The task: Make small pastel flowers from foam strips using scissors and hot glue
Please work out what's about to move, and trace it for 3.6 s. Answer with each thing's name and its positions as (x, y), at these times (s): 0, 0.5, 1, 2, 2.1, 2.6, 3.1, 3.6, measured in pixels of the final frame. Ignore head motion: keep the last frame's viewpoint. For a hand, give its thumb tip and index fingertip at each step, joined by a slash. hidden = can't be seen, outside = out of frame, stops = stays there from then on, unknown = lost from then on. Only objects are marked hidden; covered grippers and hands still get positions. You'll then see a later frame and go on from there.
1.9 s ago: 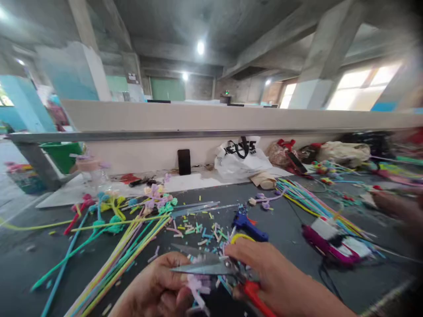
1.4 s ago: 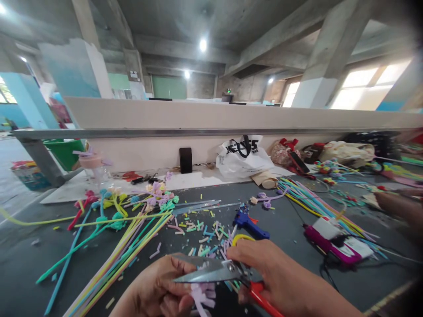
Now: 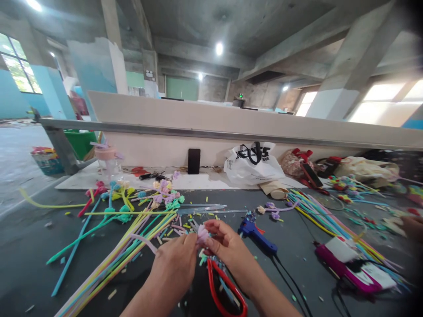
lilac flower with stem: (202, 235) (200, 231) (198, 229) (200, 223) (200, 223) (200, 223) (201, 204) (192, 224)
left hand: (194, 244)/(194, 252) (194, 238)/(194, 249) (194, 238)/(192, 248) (189, 216)/(191, 211) (185, 218)/(187, 215) (192, 233)/(192, 234) (198, 210)/(197, 219) (189, 241)/(189, 246)
right hand: (206, 238)/(205, 226) (212, 232)/(211, 228) (237, 227)/(236, 227) (233, 224)/(230, 222) (230, 225)/(227, 226) (225, 230)/(226, 243) (220, 240)/(219, 253) (261, 241)/(261, 234)

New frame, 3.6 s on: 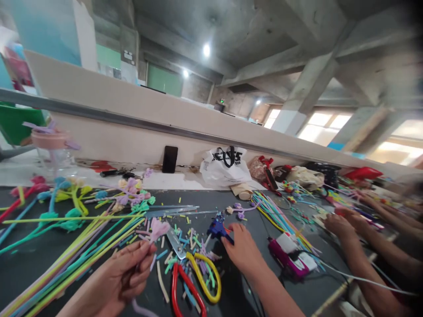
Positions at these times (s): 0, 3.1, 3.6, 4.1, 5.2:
lilac flower with stem: (158, 229) (164, 238) (153, 231) stops
blue hot glue gun: (220, 231) hidden hidden (188, 294) (186, 294)
left hand: (152, 249)/(152, 253) (149, 268)/(156, 274) (150, 250)/(147, 260) (152, 258)/(148, 264) (150, 256)/(146, 261)

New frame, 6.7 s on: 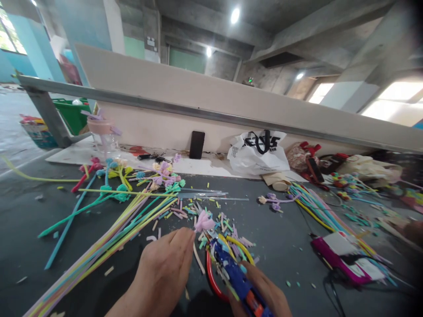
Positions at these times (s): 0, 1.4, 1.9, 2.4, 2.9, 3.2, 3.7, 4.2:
lilac flower with stem: (204, 223) (206, 225) (204, 221) (211, 231) (203, 216) (203, 216) (207, 223) (202, 227)
blue hot glue gun: (237, 277) (233, 276) (252, 229) (258, 230) stops
left hand: (191, 241)/(193, 240) (188, 243)/(192, 246) (190, 238)/(192, 234) (192, 245)/(200, 238) (193, 227)/(193, 240) (194, 230)/(195, 239) (199, 230)/(195, 243) unknown
right hand: (235, 291)/(236, 270) (229, 292)/(229, 273) (262, 241)/(258, 229) (244, 241)/(237, 214) (218, 245)/(217, 225) (205, 234)/(203, 223) (210, 238)/(207, 225) (205, 241)/(202, 224)

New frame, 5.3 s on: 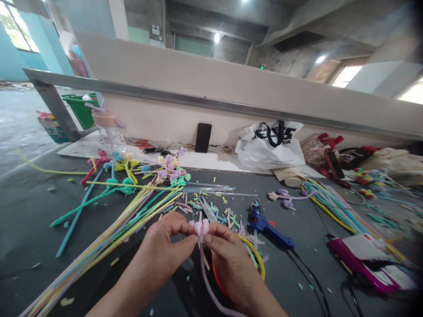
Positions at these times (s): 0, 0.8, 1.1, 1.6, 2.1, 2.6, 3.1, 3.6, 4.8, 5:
lilac flower with stem: (200, 229) (215, 218) (207, 215) (210, 223) (210, 225) (197, 201) (211, 180) (217, 180) (213, 184) (214, 184)
left hand: (194, 234)/(195, 241) (214, 238)/(215, 254) (208, 234)/(204, 247) (210, 239)/(203, 253) (205, 240)/(199, 255) (196, 218)/(195, 224) (210, 186)/(210, 188) (218, 186)/(214, 184) (205, 194)/(201, 189) (206, 191)/(202, 187)
right hand: (205, 240)/(208, 233) (218, 228)/(210, 220) (216, 228)/(213, 220) (213, 234)/(212, 228) (212, 236)/(208, 227) (196, 245)/(183, 247) (207, 230)/(196, 238) (190, 237)/(195, 254) (188, 244)/(185, 250) (186, 249)/(183, 251)

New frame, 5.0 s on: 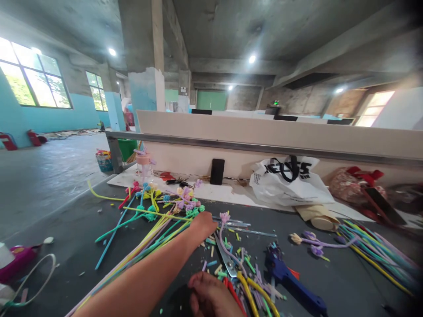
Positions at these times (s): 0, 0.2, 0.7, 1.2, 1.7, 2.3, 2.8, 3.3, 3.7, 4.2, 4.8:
lilac flower with stem: (225, 217) (223, 219) (220, 212) (222, 210) (218, 216) (210, 208) stops
long lilac strip: hidden hidden hidden hidden hidden hidden (118, 263) (117, 264) (116, 266) (153, 242) (233, 255)
left hand: (217, 225)/(214, 220) (220, 226)/(217, 221) (218, 218)/(215, 214) (222, 216)/(218, 212) (219, 214)/(216, 212) (148, 236)/(147, 237) (147, 235)/(143, 237) unknown
right hand: (193, 279)/(191, 284) (194, 280)/(189, 284) (194, 279)/(192, 281) (195, 275)/(192, 279) (195, 283)/(192, 281) (192, 283)/(188, 285) (192, 283)/(189, 284) (190, 282)/(189, 284) (178, 281)/(177, 278) (188, 216)/(182, 218) (271, 272)/(255, 273)

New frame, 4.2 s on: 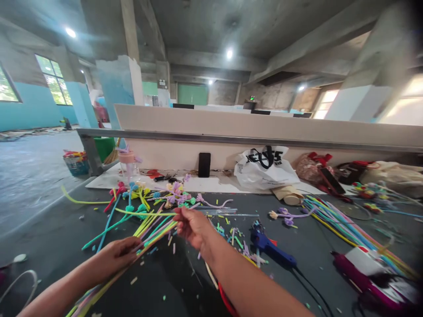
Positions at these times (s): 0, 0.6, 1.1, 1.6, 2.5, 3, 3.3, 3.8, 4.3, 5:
red and yellow handled scissors: (223, 286) (223, 286) (223, 286) (223, 286) (237, 241) (203, 257) (206, 247) stops
long lilac strip: (149, 238) (228, 233) (175, 262) (177, 262) (179, 261) (180, 248) (154, 218) (166, 216) (160, 215) (164, 237)
left hand: (141, 256)/(145, 252) (197, 253)/(204, 225) unknown
right hand: (182, 208)/(177, 211) (258, 241)/(246, 244) (245, 255)/(229, 264) (228, 294)/(216, 289) (241, 245)/(237, 238) (207, 287)/(198, 272) (211, 253)/(208, 262) (211, 242)/(210, 249) (210, 243)/(209, 253) (215, 232)/(214, 238)

